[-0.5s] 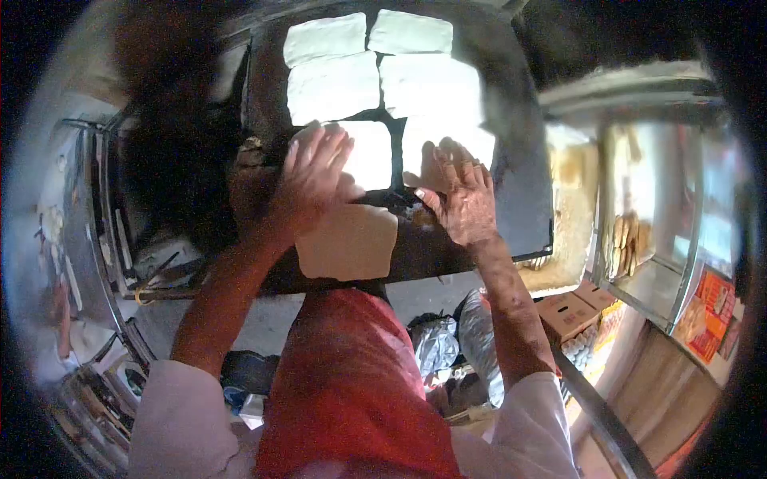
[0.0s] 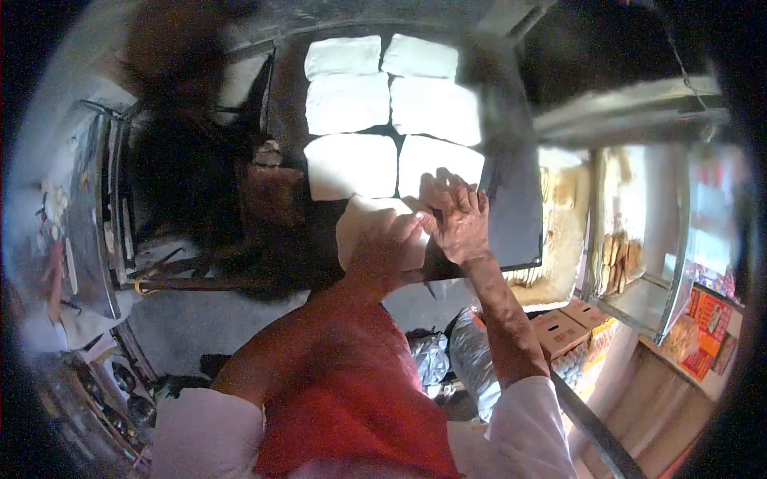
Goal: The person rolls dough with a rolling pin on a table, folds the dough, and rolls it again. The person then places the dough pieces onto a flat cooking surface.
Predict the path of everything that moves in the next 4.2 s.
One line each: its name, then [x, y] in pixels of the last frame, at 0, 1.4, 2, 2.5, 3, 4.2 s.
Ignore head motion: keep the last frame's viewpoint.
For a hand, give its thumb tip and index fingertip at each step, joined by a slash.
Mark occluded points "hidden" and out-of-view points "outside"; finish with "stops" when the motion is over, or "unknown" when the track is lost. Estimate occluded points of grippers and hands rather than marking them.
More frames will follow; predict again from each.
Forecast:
left hand: [416, 269]/[414, 226] [366, 228]/[372, 173] [336, 339]/[333, 306] [240, 340]/[240, 334] [226, 326]/[226, 323] [196, 356]/[197, 351]
right hand: [421, 213]/[441, 174] [412, 198]/[441, 168] [388, 346]/[412, 324] [373, 307]/[402, 276] [385, 188]/[421, 167] [349, 389]/[354, 392]

